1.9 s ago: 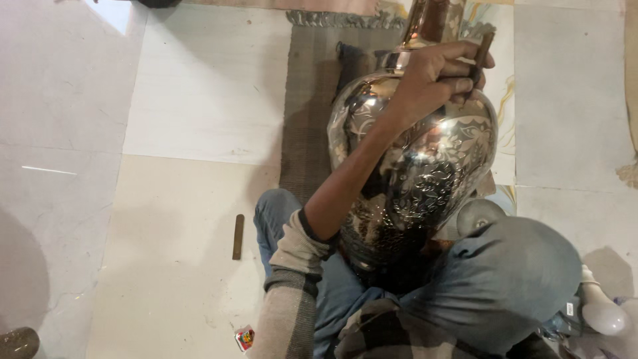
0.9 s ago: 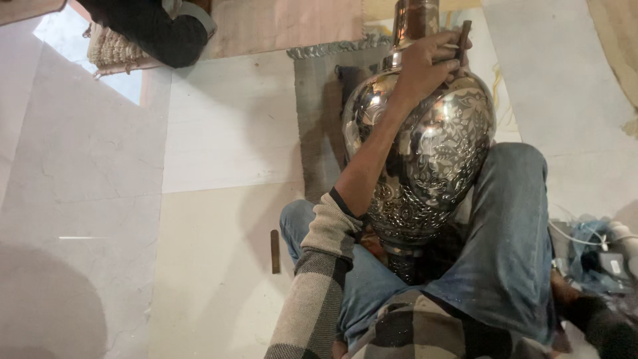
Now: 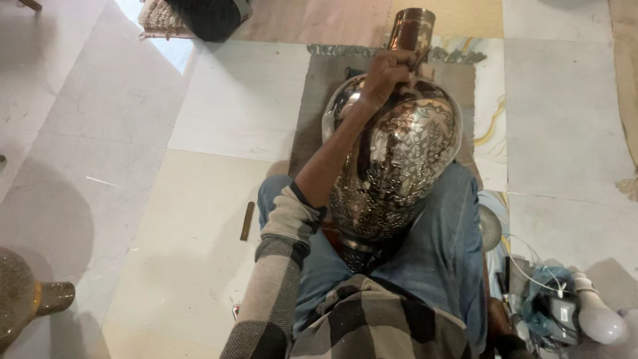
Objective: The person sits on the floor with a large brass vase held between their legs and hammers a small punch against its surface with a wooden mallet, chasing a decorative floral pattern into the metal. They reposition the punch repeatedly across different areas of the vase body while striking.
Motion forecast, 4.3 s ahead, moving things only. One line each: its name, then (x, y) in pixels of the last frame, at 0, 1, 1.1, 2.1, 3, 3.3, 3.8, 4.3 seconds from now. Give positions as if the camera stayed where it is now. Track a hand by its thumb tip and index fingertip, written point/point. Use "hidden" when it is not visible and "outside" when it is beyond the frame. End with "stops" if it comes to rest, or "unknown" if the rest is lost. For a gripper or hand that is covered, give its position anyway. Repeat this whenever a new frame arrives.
large engraved brass vase: (389, 150) (417, 136) (413, 138) (397, 133) (407, 138) (405, 131) (402, 140) (400, 142)
small metal punch: (416, 66) (441, 50) (436, 52) (418, 54) (423, 60) (419, 61) (419, 63) (420, 66)
left hand: (417, 68)/(422, 69) (452, 57)/(442, 47) (447, 60)/(437, 51) (424, 57)/(424, 48) (438, 63)/(422, 66) (430, 66)/(415, 70) (432, 67)/(421, 65) (434, 68)/(422, 67)
right hand: (469, 287)/(468, 297) (488, 265)/(489, 282) (487, 266)/(488, 284) (469, 259)/(474, 273) (477, 262)/(478, 270) (475, 266)/(477, 269) (471, 268)/(471, 272) (475, 271)/(475, 262)

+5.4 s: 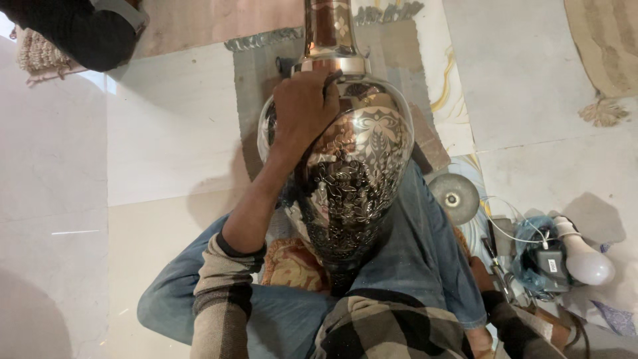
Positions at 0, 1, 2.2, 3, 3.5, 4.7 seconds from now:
long wooden mallet: hidden (434, 159) (444, 173) (531, 215) (562, 248) (433, 177)
dark checkered cloth: hidden hidden hidden (397, 234) (409, 247) (241, 181)
left hand: (332, 84)/(325, 81) (271, 90)/(266, 78) (324, 232)/(326, 230) (399, 270)/(406, 243) (412, 248)/(416, 238) (297, 122)/(298, 119)
right hand: (445, 249)/(460, 254) (420, 167)/(413, 164) (423, 179)/(425, 167) (496, 222)/(501, 208) (524, 254)/(530, 242) (416, 183)/(415, 179)

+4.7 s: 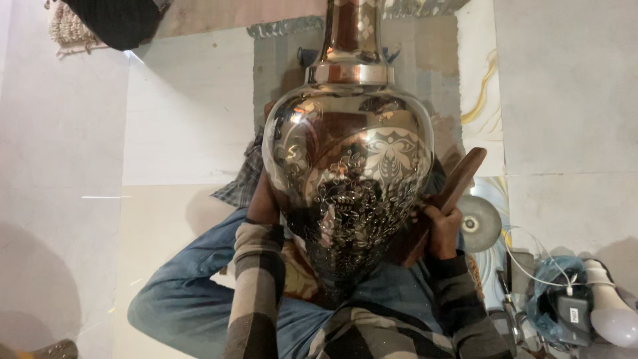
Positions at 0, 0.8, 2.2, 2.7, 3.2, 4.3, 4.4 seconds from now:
large engraved brass vase: (349, 165) (349, 166) (355, 160) (355, 167) (360, 160) (334, 162) (334, 162)
small metal punch: hidden hidden (261, 197) (268, 76) hidden (324, 187) (339, 190)
long wooden mallet: (446, 202) (447, 200) (445, 243) (455, 162) (465, 170) (458, 204) (458, 196)
dark checkered cloth: (242, 179) (253, 167) (269, 164) (214, 186) stops
left hand: (304, 125)/(307, 121) (276, 176)/(277, 172) (266, 210)/(260, 186) (277, 83)/(273, 87) (294, 85)/(290, 80) (311, 197)/(316, 186) (332, 193)/(334, 186)
right hand: (426, 206)/(425, 201) (424, 206)/(425, 202) (413, 261)/(417, 254) (433, 188)/(426, 180) (444, 200)/(429, 189) (422, 262)/(430, 254) (418, 269)/(428, 250)

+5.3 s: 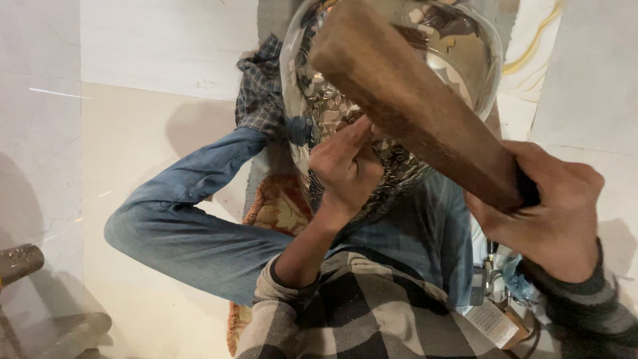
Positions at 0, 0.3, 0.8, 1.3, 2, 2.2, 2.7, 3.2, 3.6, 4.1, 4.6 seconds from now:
small metal punch: hidden hidden hidden hidden (444, 144) (443, 144) (432, 121) (444, 132) (442, 129) hidden hidden
long wooden mallet: (424, 108) (380, 90) (369, 89) (417, 72) (529, 138) (565, 153) (492, 140) (577, 152) (576, 149) (409, 122) (358, 117)
left hand: (359, 136)/(373, 113) (361, 144)/(375, 126) (359, 139)/(379, 118) (373, 135)/(396, 117) (391, 134)/(440, 129) (387, 136)/(436, 128) (383, 123)/(432, 103) (386, 126)/(442, 113) (388, 120)/(440, 117) (358, 140)/(374, 117) (353, 144)/(366, 133)
right hand: (477, 190)/(494, 154) (499, 183)/(503, 115) (522, 167)/(519, 117) (526, 183)/(526, 139) (487, 196)/(507, 190) (493, 208)/(521, 208) (448, 212)/(463, 203) (498, 181)/(517, 178) (502, 186)/(533, 183) (526, 184)/(520, 135) (514, 167)/(505, 123)

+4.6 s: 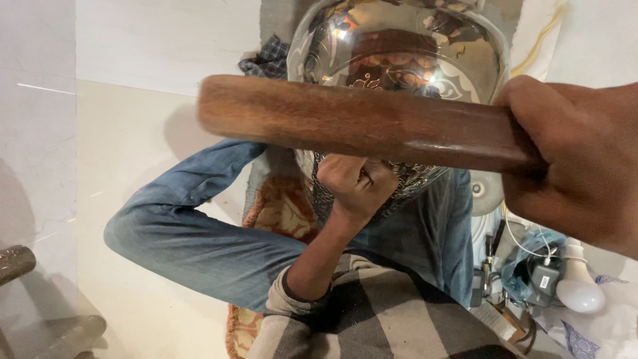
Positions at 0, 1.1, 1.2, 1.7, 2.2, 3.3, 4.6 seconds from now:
small metal punch: hidden hidden hidden (409, 113) (457, 130) (452, 158) hidden
long wooden mallet: (371, 125) (402, 98) (357, 91) (413, 58) (511, 128) (544, 212) (385, 137)
left hand: (365, 151)/(379, 141) (363, 140)/(368, 112) (364, 146)/(370, 121) (376, 138)/(398, 108) (395, 133)/(461, 108) (432, 130)/(459, 146) (371, 147)/(370, 147)
right hand: (529, 178)/(522, 134) (495, 167)/(509, 115) (507, 173)/(504, 116) (549, 163)/(549, 111) (518, 203)/(537, 198) (459, 213)/(480, 218) (537, 165)/(532, 125)

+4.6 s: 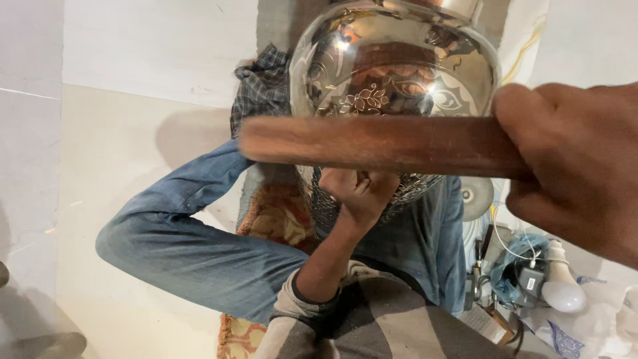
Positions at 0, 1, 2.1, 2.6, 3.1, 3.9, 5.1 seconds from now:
small metal punch: hidden (437, 85) (447, 104) (442, 131) (437, 157) (446, 93) hidden
long wooden mallet: (389, 145) (538, 79) (513, 93) (471, 140) (566, 231) (472, 149) (500, 98)
left hand: (374, 155)/(373, 154) (393, 105)/(434, 66) (390, 127)/(434, 100) (381, 138)/(440, 127) (383, 134)/(445, 145) (393, 110)/(442, 81) (368, 99)/(400, 88)
right hand: (532, 172)/(528, 135) (486, 158)/(505, 150) (512, 146)/(531, 139) (509, 183)/(522, 170) (475, 214)/(492, 220) (464, 210)/(496, 167) (545, 169)/(545, 90)

